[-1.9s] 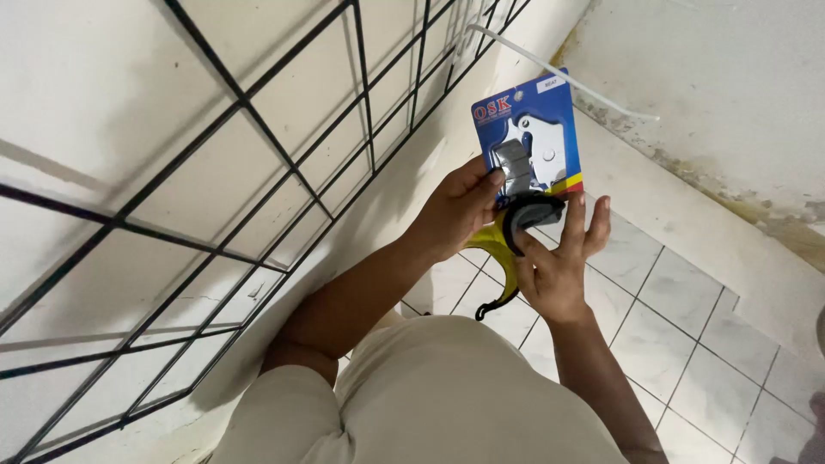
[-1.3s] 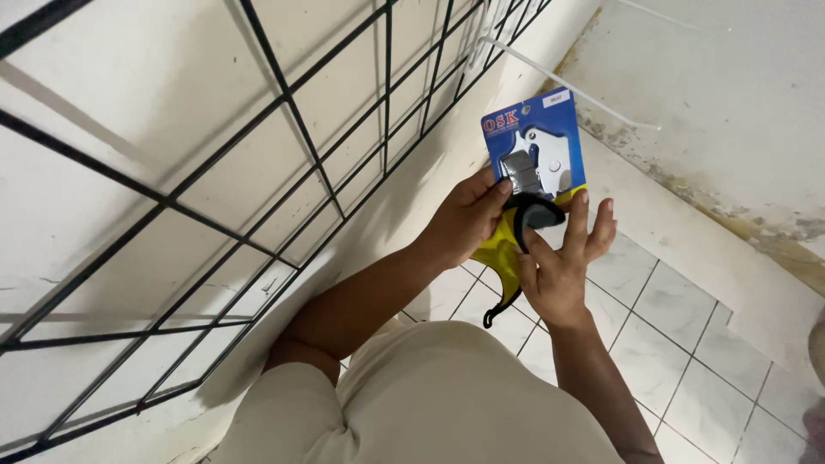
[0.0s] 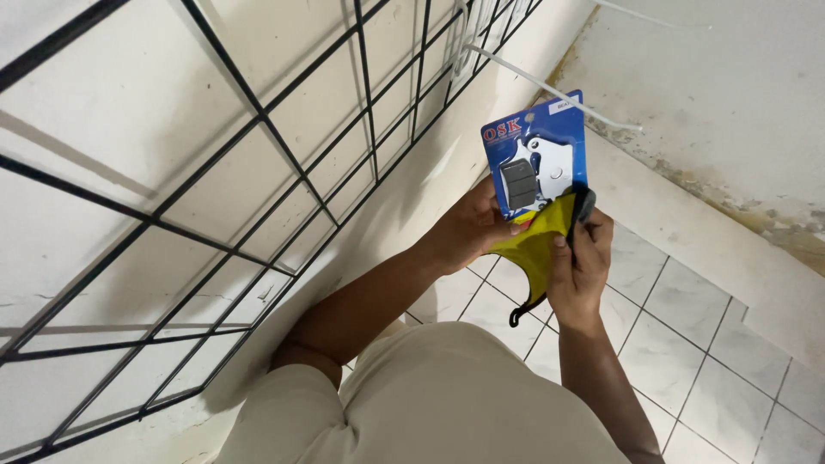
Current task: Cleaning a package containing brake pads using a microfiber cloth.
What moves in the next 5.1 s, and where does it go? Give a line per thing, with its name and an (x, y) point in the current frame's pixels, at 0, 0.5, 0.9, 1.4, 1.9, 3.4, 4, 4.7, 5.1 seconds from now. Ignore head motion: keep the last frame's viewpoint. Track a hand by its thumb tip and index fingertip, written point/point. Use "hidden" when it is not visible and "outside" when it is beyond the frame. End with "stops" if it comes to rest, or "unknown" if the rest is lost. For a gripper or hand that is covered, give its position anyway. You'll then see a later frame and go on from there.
blue brake pad package: (536, 157) (538, 158) (531, 151) (522, 144) (522, 147) (531, 163) stops
yellow and gray microfiber cloth: (541, 237) (541, 238) (533, 234) (521, 224) (520, 231) (520, 237) (522, 239) (513, 237) (514, 244)
left hand: (520, 230)/(527, 182) (516, 238)/(526, 175) (509, 233)/(515, 165) (504, 225)/(509, 157) (502, 226)/(509, 154) (495, 235)/(512, 168) stops
right hand: (559, 238)/(560, 213) (558, 237)/(558, 213) (535, 227)/(539, 221) (530, 223)/(531, 210) (523, 227)/(528, 215) (540, 235)/(537, 199) (533, 238)/(534, 210) (512, 241)/(506, 228) (521, 239)/(518, 230)

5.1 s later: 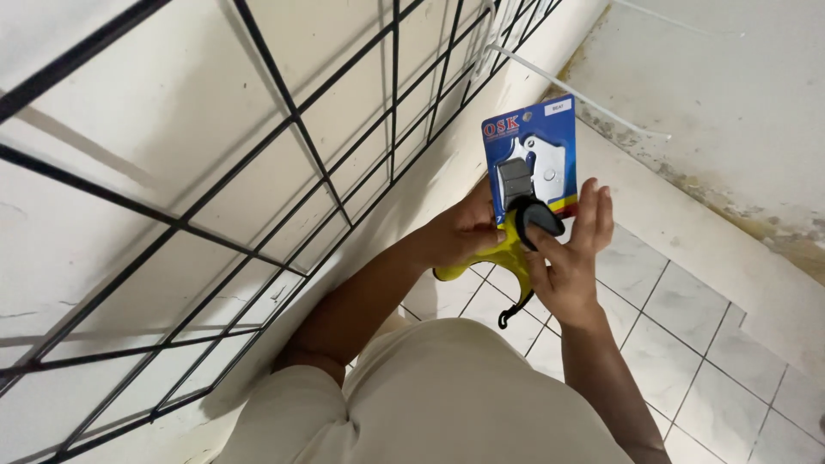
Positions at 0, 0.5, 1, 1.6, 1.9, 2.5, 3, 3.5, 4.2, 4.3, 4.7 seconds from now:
blue brake pad package: (532, 161) (538, 170) (544, 176) (540, 168) (539, 169) (538, 171) (533, 174) (533, 167) (533, 171) (535, 173) (534, 166)
yellow and gray microfiber cloth: (518, 242) (518, 245) (524, 249) (521, 247) (520, 247) (525, 253) (526, 256) (522, 240) (533, 248) (535, 250) (546, 245)
left hand: (499, 239)/(515, 167) (501, 240)/(521, 171) (499, 247)/(526, 181) (499, 249)/(528, 174) (499, 248)/(530, 173) (502, 245)/(529, 174) (510, 244)/(532, 175) (504, 243)/(523, 176) (501, 243)/(521, 181) (505, 243)/(527, 178) (503, 242)/(525, 172)
right hand: (526, 237)/(523, 228) (528, 237)/(522, 233) (529, 244)/(518, 236) (524, 237)/(512, 239) (523, 241)/(515, 237) (521, 240)/(516, 249) (558, 241)/(537, 244) (520, 247)/(519, 229) (541, 241)/(543, 229) (546, 240)/(549, 230) (555, 237)/(559, 227)

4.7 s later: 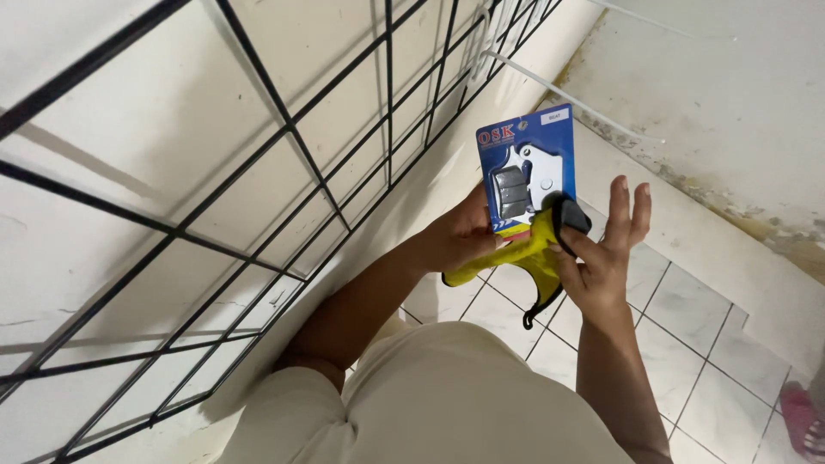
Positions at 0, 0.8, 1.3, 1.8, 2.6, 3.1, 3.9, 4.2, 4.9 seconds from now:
yellow and gray microfiber cloth: (540, 247) (534, 244) (520, 245) (523, 240) (518, 250) (523, 252) (519, 249) (528, 254) (520, 257)
right hand: (549, 240)/(553, 230) (543, 246)/(544, 231) (536, 243)/(531, 207) (534, 237)/(532, 194) (520, 253)/(521, 240) (529, 248)/(527, 238) (516, 252)/(515, 243) (532, 252)/(533, 244) (518, 248)/(507, 257)

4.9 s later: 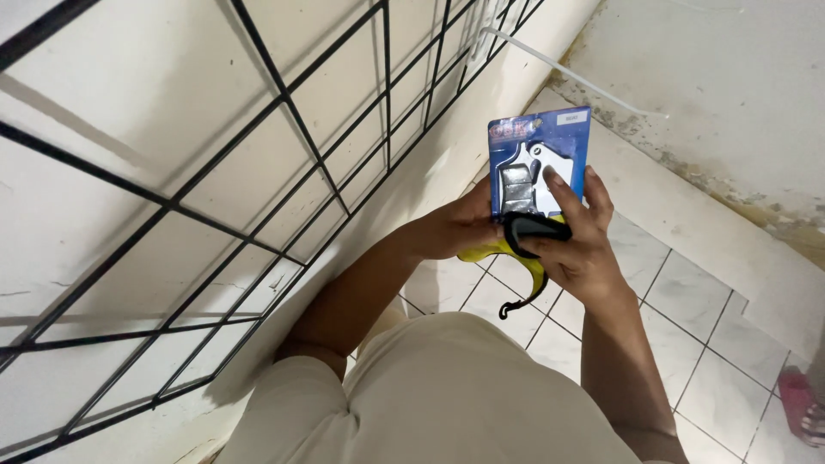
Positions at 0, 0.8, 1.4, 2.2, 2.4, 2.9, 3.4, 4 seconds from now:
blue brake pad package: (538, 169) (529, 148) (529, 149) (529, 151) (525, 148) (526, 148) (526, 147) (529, 155)
yellow and gray microfiber cloth: (526, 242) (533, 237) (531, 234) (544, 234) (544, 230) (526, 228) (546, 218) (556, 220)
left hand: (497, 230)/(523, 167) (505, 225)/(516, 159) (501, 221)/(513, 158) (502, 226)/(513, 159) (501, 222)/(510, 156) (499, 222)/(508, 155) (503, 220)/(513, 154) (500, 226)/(517, 169)
right hand: (525, 234)/(513, 243) (540, 228)/(548, 218) (543, 225)/(547, 216) (557, 221)/(562, 215) (550, 225)/(554, 218) (529, 227)/(527, 220) (556, 216)/(557, 212) (571, 197)/(576, 187)

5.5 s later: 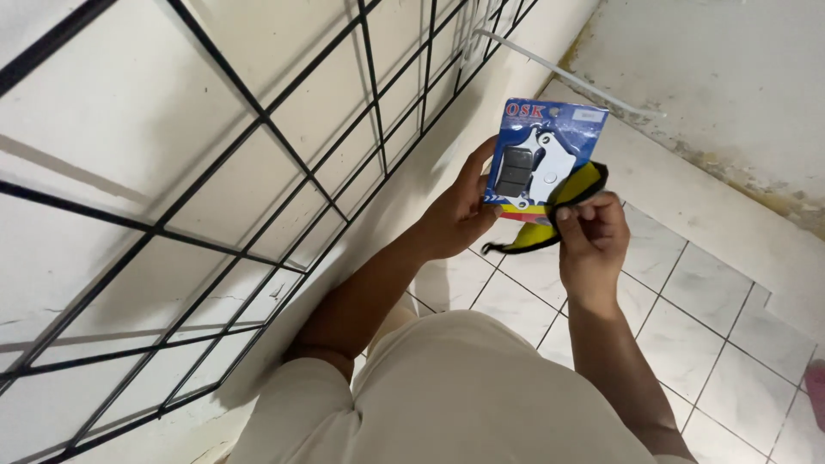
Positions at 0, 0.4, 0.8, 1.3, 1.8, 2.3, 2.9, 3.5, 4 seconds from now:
blue brake pad package: (541, 159) (550, 174) (548, 170) (546, 191) (528, 172) (529, 175) (539, 176) (534, 189) (513, 194)
yellow and gray microfiber cloth: (562, 206) (558, 232) (565, 220) (576, 222) (546, 218) (563, 218) (533, 238) (558, 227) (546, 229)
left hand: (491, 214)/(496, 141) (493, 220)/(508, 150) (496, 217)/(506, 134) (491, 217)/(514, 137) (495, 196)/(470, 120) (500, 198)/(485, 135) (507, 197)/(509, 169) (489, 220)/(494, 199) (470, 215)/(482, 196)
right hand: (560, 209)/(573, 201) (577, 195)/(580, 187) (555, 210)/(564, 196) (589, 200)/(595, 192) (547, 204)/(563, 197) (566, 201)/(597, 184) (553, 198)/(570, 189) (577, 192)/(578, 190) (565, 206)/(569, 203)

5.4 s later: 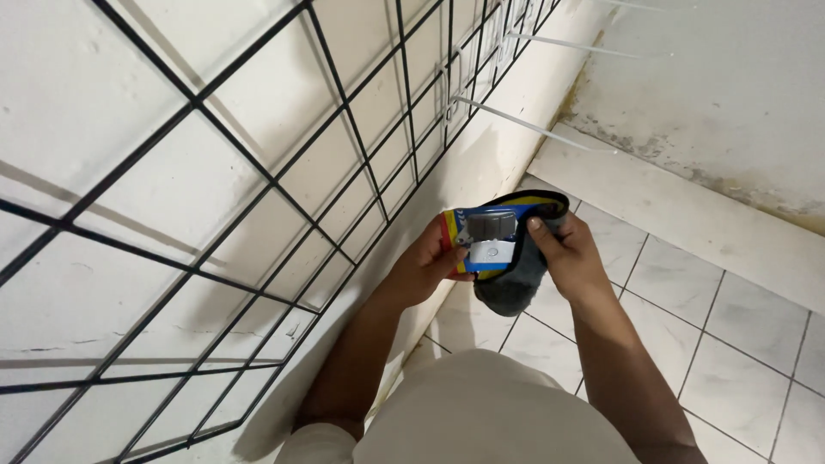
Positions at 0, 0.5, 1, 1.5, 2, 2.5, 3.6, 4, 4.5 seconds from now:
blue brake pad package: (494, 240) (493, 238) (496, 238) (495, 233) (498, 234) (495, 233) (496, 229) (496, 222) (491, 215)
yellow and gray microfiber cloth: (523, 258) (518, 262) (519, 260) (524, 247) (523, 253) (527, 245) (525, 253) (504, 247) (500, 241)
left hand: (461, 251)/(469, 225) (471, 258)/(472, 224) (471, 253)/(472, 224) (470, 249)/(472, 223) (468, 248)/(474, 219) (469, 250)/(474, 216) (470, 246)/(473, 213) (468, 246)/(475, 210) (465, 241)/(471, 205)
right hand: (525, 219)/(519, 224) (517, 226)/(518, 218) (515, 230)/(521, 219) (529, 218)/(525, 212) (523, 238)/(526, 226) (523, 238)/(524, 224) (522, 242)/(528, 201) (506, 237)/(520, 215) (502, 228)/(512, 207)

